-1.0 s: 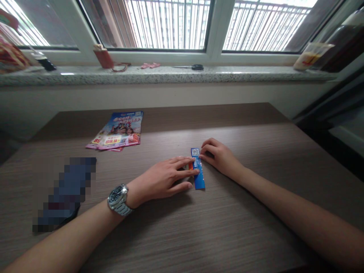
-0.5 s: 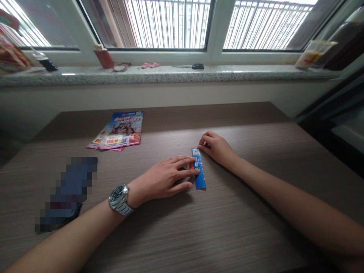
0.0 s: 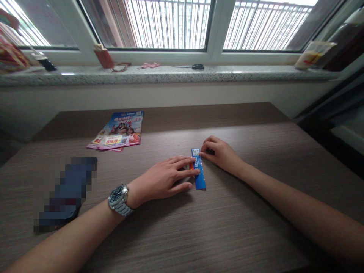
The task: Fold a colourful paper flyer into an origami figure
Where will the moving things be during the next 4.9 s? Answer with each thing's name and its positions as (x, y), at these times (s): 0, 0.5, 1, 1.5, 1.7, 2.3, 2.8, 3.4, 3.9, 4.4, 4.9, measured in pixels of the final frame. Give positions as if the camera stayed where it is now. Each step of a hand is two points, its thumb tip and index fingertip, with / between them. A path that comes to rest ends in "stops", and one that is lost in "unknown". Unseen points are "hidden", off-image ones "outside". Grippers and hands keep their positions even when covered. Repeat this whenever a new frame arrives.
folded colourful paper flyer: (197, 168) (197, 168) (197, 168) (196, 168) (196, 168) (194, 163) stops
left hand: (191, 185)/(201, 173) (191, 186)/(201, 173) (191, 186)/(202, 172) (190, 185)/(201, 172) (190, 184)/(200, 172) (190, 181)/(198, 166) (190, 176)/(197, 164) stops
right hand: (201, 153)/(203, 154) (201, 160)/(203, 160) (202, 170)/(205, 170) (204, 183)/(206, 181) (205, 186)/(206, 183) (206, 175)/(208, 176) (199, 157)/(202, 158) (199, 160)/(201, 160) (202, 175)/(203, 173) (201, 161)/(198, 159) (200, 162)/(193, 155)

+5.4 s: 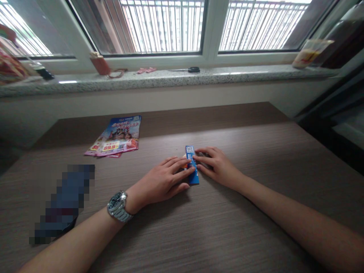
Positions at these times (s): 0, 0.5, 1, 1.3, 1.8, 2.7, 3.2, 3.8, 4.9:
left hand: (188, 186)/(197, 170) (185, 179)/(190, 168) (184, 175)/(189, 165) (183, 174)/(188, 164) (183, 174)/(190, 163) (185, 176)/(193, 164) (185, 175)/(193, 164) (186, 171)/(194, 163) (186, 172)/(190, 167)
right hand: (198, 166)/(192, 159) (200, 164)/(194, 159) (200, 164)/(193, 159) (199, 169)/(192, 163) (198, 172)/(190, 165) stops

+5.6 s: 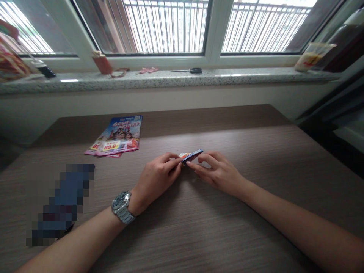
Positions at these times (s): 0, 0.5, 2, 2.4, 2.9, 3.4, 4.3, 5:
folded colourful paper flyer: (188, 158) (190, 160) (191, 162) (190, 168) (190, 170) (189, 171) (194, 169) (193, 170)
left hand: (180, 165)/(184, 161) (184, 168)/(188, 164) (184, 171)/(189, 169) (184, 175)/(187, 176) (180, 171)/(184, 171) (182, 173)/(183, 177) (185, 177)/(189, 173) (184, 175)/(187, 173)
right hand: (198, 172)/(188, 164) (194, 174)/(187, 165) (194, 174)/(190, 168) (198, 175)/(193, 173) (200, 174)/(196, 172) (199, 176)/(194, 171) (202, 173)/(198, 170) (203, 172)/(198, 169)

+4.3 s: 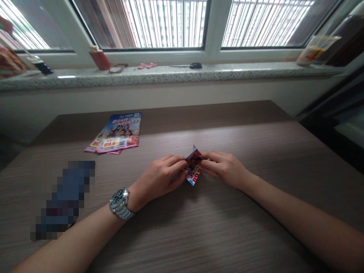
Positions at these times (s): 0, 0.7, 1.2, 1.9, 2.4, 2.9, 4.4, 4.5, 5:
folded colourful paper flyer: (193, 165) (193, 166) (193, 163) (195, 159) (194, 158) (193, 155) (193, 153) (192, 151) (190, 150)
left hand: (185, 173)/(189, 169) (183, 171)/(186, 169) (182, 168)/(186, 166) (181, 166)/(186, 164) (181, 164)/(186, 161) (180, 161)/(183, 156) (183, 164)/(181, 154) (183, 162)/(182, 156) (184, 159)/(183, 162)
right hand: (201, 169)/(198, 166) (203, 168)/(198, 165) (204, 166)/(198, 164) (206, 163)/(200, 162) (205, 163)/(199, 162) (203, 161)/(205, 158) (201, 157)/(203, 156) (201, 157)/(204, 155) (201, 160)/(202, 157)

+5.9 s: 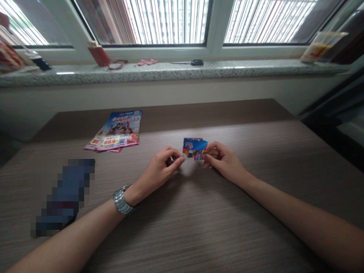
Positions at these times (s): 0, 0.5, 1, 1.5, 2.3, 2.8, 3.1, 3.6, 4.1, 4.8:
folded colourful paper flyer: (195, 149) (193, 151) (191, 152) (191, 151) (192, 152) (190, 161) stops
right hand: (202, 156)/(205, 153) (200, 158)/(202, 156) (199, 159)/(202, 155) (200, 158)/(202, 154) (202, 155)/(203, 152) (200, 160)/(198, 158) (200, 160)/(194, 154) (196, 164)/(190, 153) (197, 166)/(187, 156) (197, 167)/(186, 159)

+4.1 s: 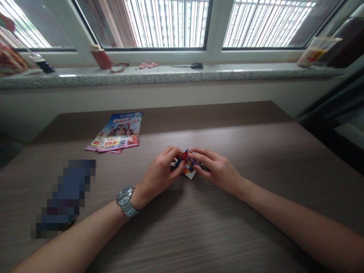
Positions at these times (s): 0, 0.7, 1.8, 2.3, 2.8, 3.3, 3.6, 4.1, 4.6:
left hand: (184, 161)/(186, 160) (184, 161)/(186, 159) (186, 162)/(188, 158) (187, 166)/(192, 162) (185, 162)/(184, 163) (182, 162)/(180, 162) (186, 169)/(187, 162) (189, 178)/(192, 161) (183, 170)/(191, 162)
right hand: (196, 166)/(187, 157) (197, 168)/(186, 160) (195, 170)/(188, 165) (197, 162)/(195, 160) (197, 160)/(196, 159) (198, 162)/(195, 155) (197, 163)/(194, 157) (198, 163)/(194, 158) (207, 164)/(195, 158)

